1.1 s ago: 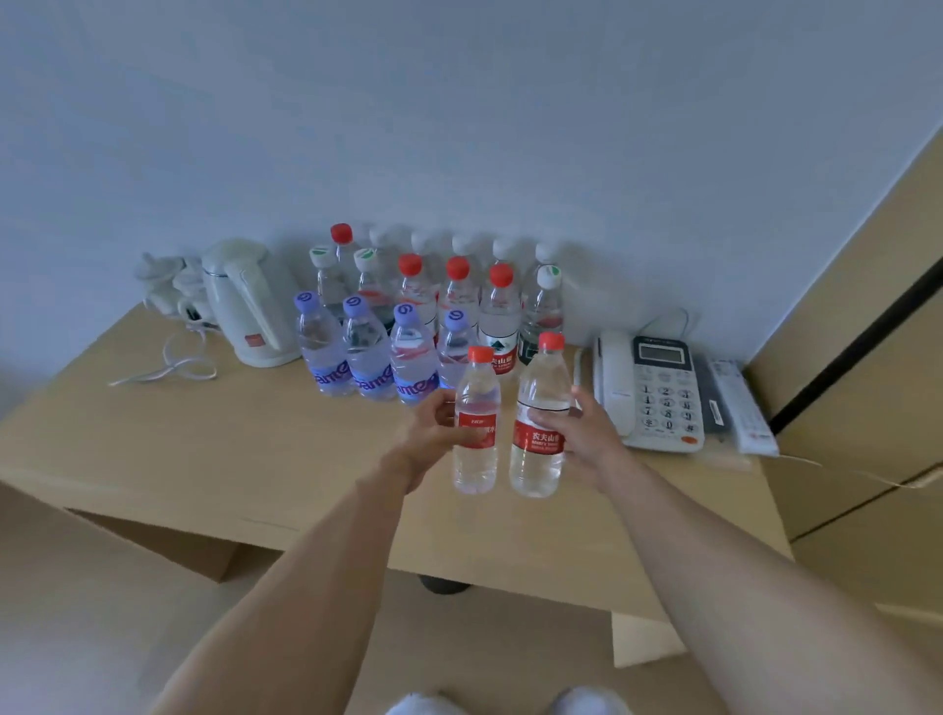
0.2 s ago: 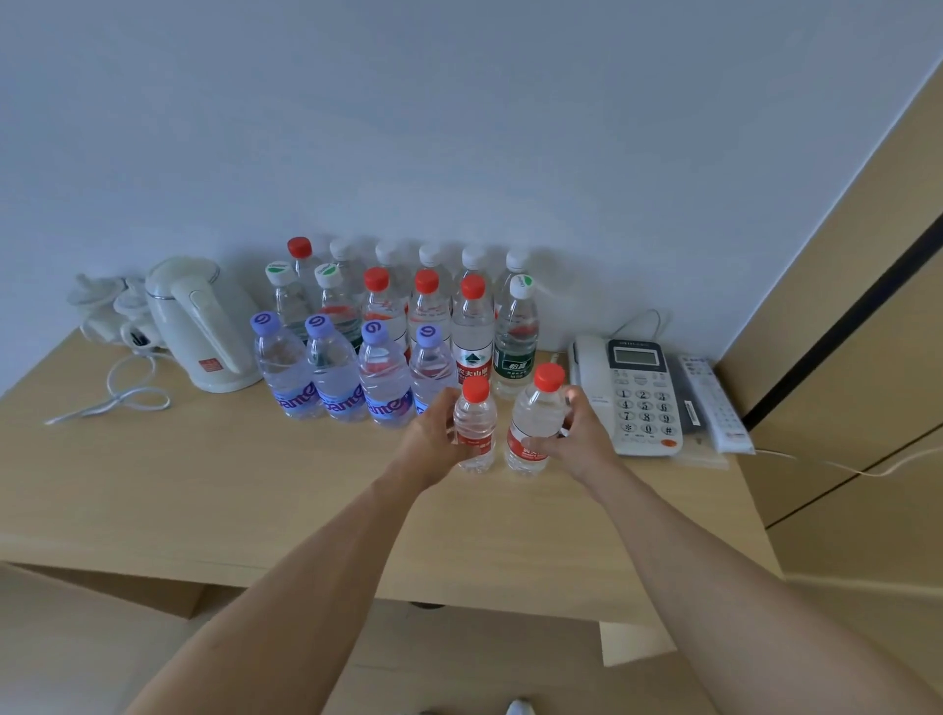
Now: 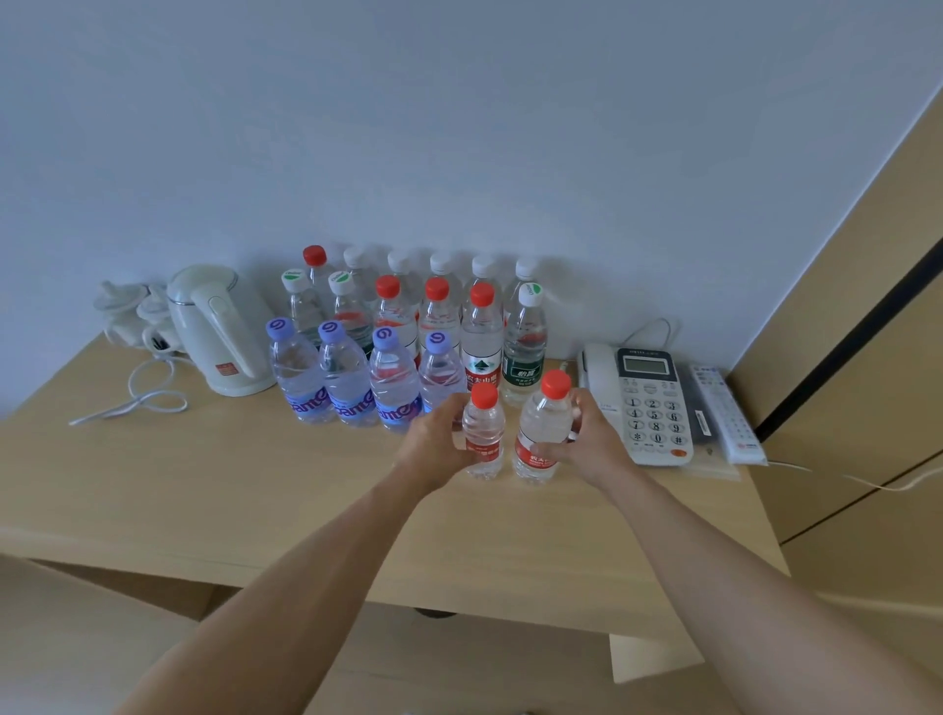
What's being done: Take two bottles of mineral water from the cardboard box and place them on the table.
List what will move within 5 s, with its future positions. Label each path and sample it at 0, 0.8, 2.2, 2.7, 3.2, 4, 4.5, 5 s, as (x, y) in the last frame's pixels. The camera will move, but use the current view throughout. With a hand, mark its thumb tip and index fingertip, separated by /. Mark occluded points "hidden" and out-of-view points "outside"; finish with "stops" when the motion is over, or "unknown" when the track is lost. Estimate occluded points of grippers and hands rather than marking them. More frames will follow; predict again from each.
small red-capped water bottle: (483, 433) (484, 439) (485, 397) stops
red-capped water bottle with red and white label: (544, 429) (544, 432) (539, 397) stops
left hand: (491, 455)/(476, 406) (484, 422)/(497, 389) (477, 337)/(487, 335) (477, 338)/(482, 337) (482, 341)/(487, 334) (485, 346)/(485, 338) stops
right hand: (528, 449)/(556, 397) (540, 415)/(550, 380) (544, 378)/(547, 348) (534, 369)/(548, 355) stops

